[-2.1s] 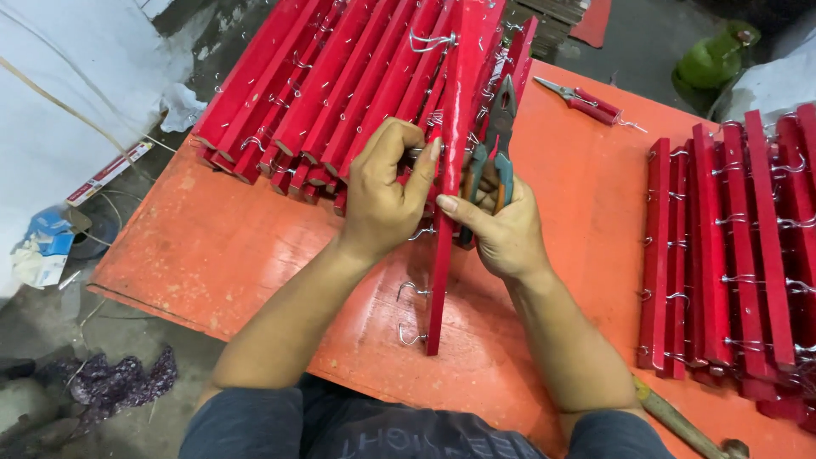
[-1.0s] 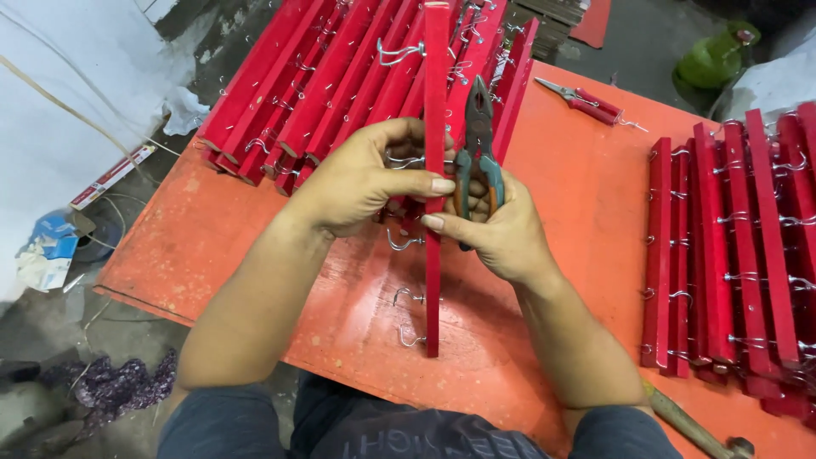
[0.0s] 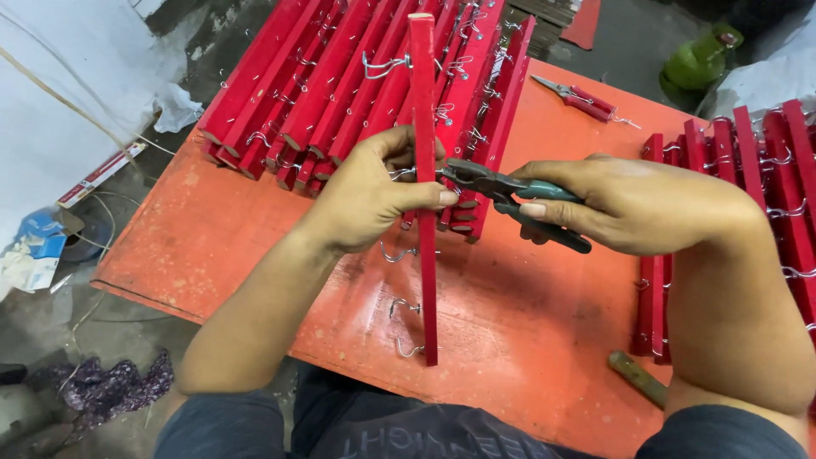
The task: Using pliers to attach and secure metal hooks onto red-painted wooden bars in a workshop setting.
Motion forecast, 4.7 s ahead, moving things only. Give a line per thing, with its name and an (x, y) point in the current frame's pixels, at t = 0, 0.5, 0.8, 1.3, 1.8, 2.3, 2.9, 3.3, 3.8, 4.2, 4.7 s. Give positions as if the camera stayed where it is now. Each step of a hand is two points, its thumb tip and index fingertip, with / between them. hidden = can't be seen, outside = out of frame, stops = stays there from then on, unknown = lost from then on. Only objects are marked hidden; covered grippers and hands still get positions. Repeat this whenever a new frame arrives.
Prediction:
red wooden bar with metal hooks: (426, 204) (426, 205) (417, 206) (413, 190) (425, 140) (474, 125) (450, 124) (437, 124) (426, 124) (404, 120) (419, 122)
pliers with teal and orange handles: (513, 194) (516, 190) (492, 203) (449, 215) (458, 169) (495, 159) (477, 141) (469, 143) (462, 143) (489, 183) (486, 182)
left hand: (456, 196)/(447, 160) (453, 201)/(444, 157) (443, 187)/(433, 143) (440, 163)/(427, 127) (448, 97)/(426, 59) (424, 142)/(426, 153) (455, 182)/(441, 132) (456, 185)/(444, 139) (455, 187)/(443, 142) (438, 186)/(424, 145) (443, 193)/(435, 151)
right hand: (526, 208)/(523, 228) (524, 199)/(550, 226) (497, 176)/(514, 241) (450, 207)/(438, 243) (420, 219)/(448, 201) (450, 195)/(469, 177) (435, 188)/(452, 165) (431, 199)/(444, 158) (428, 203)/(438, 151) (498, 190)/(488, 195) (502, 195)/(490, 193)

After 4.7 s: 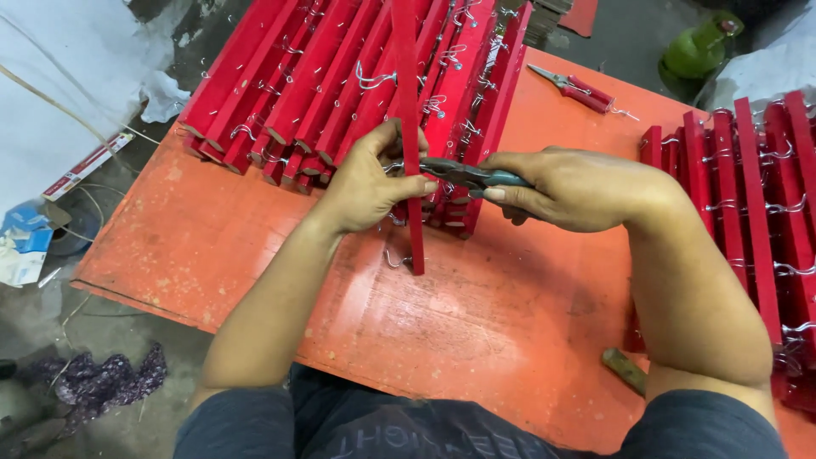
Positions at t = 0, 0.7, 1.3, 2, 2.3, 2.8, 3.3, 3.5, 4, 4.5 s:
red wooden bar with metal hooks: (408, 115) (404, 116) (396, 118) (405, 128) (392, 124) (421, 149) (445, 133) (480, 101) (496, 109) (480, 122)
pliers with teal and orange handles: (478, 179) (476, 177) (444, 214) (457, 186) (459, 183) (465, 165) (505, 108) (497, 147) (517, 138) (511, 120)
left hand: (433, 189)/(425, 145) (432, 190)/(424, 143) (430, 183)/(417, 138) (432, 138)/(422, 108) (419, 129)/(410, 104) (418, 130)/(435, 129) (436, 129)/(344, 74) (443, 154)/(369, 88) (391, 129)/(381, 153) (470, 81)/(468, 53)
right hand: (494, 192)/(482, 189) (490, 187)/(473, 178) (456, 196)/(438, 250) (454, 191)/(445, 214) (461, 191)/(449, 209) (425, 211)/(434, 148) (453, 177)/(472, 109) (528, 105)/(506, 93) (548, 85)/(520, 88) (478, 116)/(484, 125)

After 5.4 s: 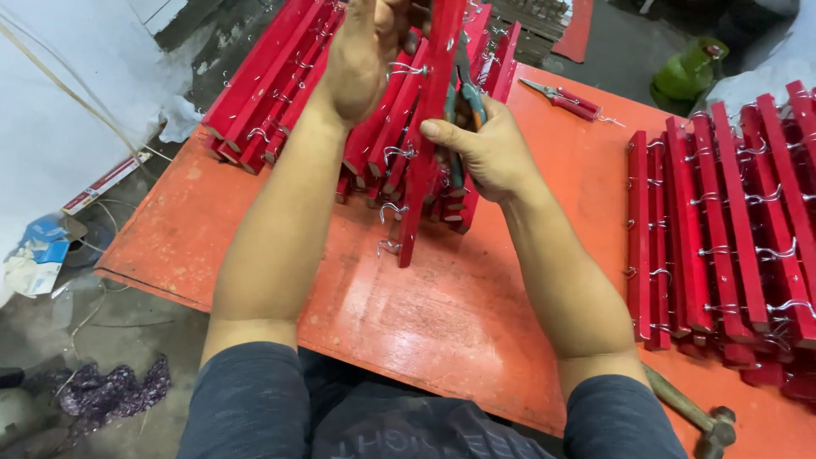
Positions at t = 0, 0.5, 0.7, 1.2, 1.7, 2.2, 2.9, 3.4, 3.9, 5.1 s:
red wooden bar with metal hooks: (433, 102) (432, 100) (419, 95) (397, 95) (413, 100) (427, 96) (419, 101) (420, 103) (422, 102) (413, 101)
pliers with teal and orange handles: (462, 99) (459, 88) (445, 84) (462, 87) (478, 93) (489, 93) (492, 91) (498, 85) (500, 85) (453, 122)
left hand: outside/(434, 10) outside outside (401, 14)/(400, 10) (408, 8)/(418, 25) (424, 9)/(423, 27) outside/(422, 36) outside/(427, 27) (428, 9)/(431, 26) (418, 3)/(418, 32)
right hand: (424, 126)/(455, 128) (422, 118)/(456, 121) (409, 112)/(444, 121) (460, 100)/(472, 127) (488, 102)/(489, 125) (493, 100)/(495, 123) (495, 100)/(507, 123) (492, 91)/(526, 113) (495, 89)/(528, 115) (466, 94)/(468, 169)

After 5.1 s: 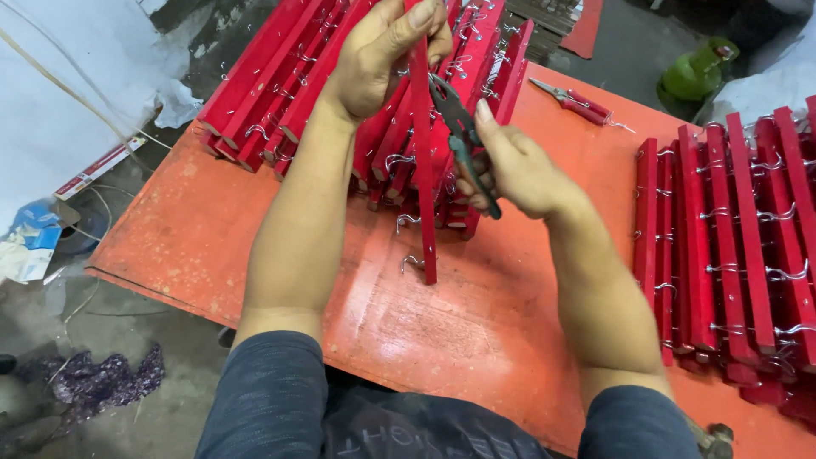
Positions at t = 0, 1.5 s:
pliers with teal and orange handles: (462, 134) (448, 146)
right hand: (477, 105)/(476, 183) (416, 190)/(437, 179)

